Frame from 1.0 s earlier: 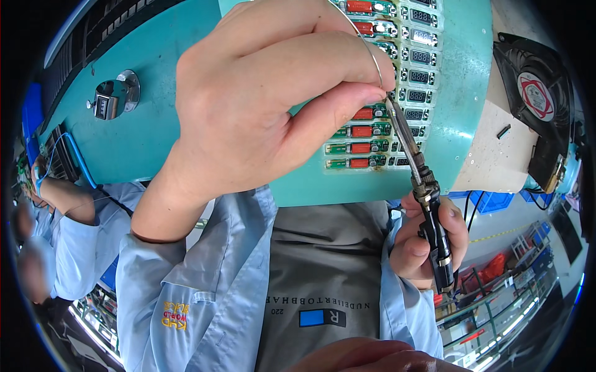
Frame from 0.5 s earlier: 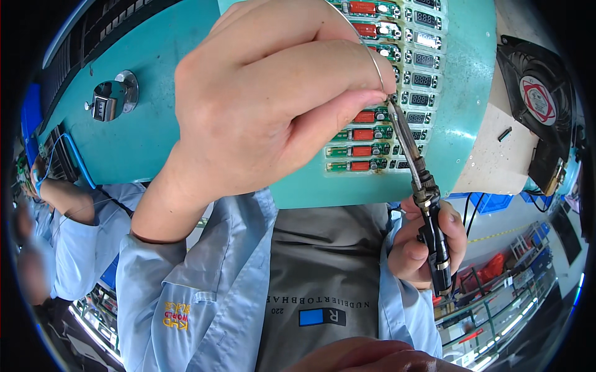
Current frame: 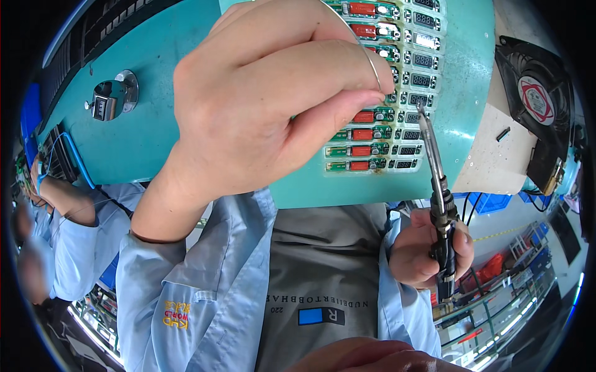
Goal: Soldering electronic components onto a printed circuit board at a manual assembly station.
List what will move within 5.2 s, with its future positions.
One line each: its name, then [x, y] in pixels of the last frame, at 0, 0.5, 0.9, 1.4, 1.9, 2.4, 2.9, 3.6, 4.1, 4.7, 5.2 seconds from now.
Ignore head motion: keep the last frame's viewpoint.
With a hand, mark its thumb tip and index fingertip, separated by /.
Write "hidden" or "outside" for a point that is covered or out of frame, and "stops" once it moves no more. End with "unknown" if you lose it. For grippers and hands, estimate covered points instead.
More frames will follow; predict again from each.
black-handled soldering iron: [442, 205] [449, 219] [539, 186] [530, 218] [520, 257] [467, 231] [464, 218] [462, 215] [431, 207] [426, 195] [426, 196]
thin silver solder wire: [334, 42] [300, 40] [267, 97] [274, 224] [367, 261] [408, 239] [408, 215] [309, 261] [266, 95] [287, 79] [289, 78]
right hand: [413, 265]/[457, 234] [429, 262]/[463, 241] [520, 205]/[533, 200] [516, 237]/[529, 222] [482, 294]/[505, 288] [433, 273]/[455, 252] [418, 242]/[455, 250] [428, 248]/[463, 235] [408, 240]/[439, 222] [406, 236]/[437, 209] [411, 249]/[440, 201]

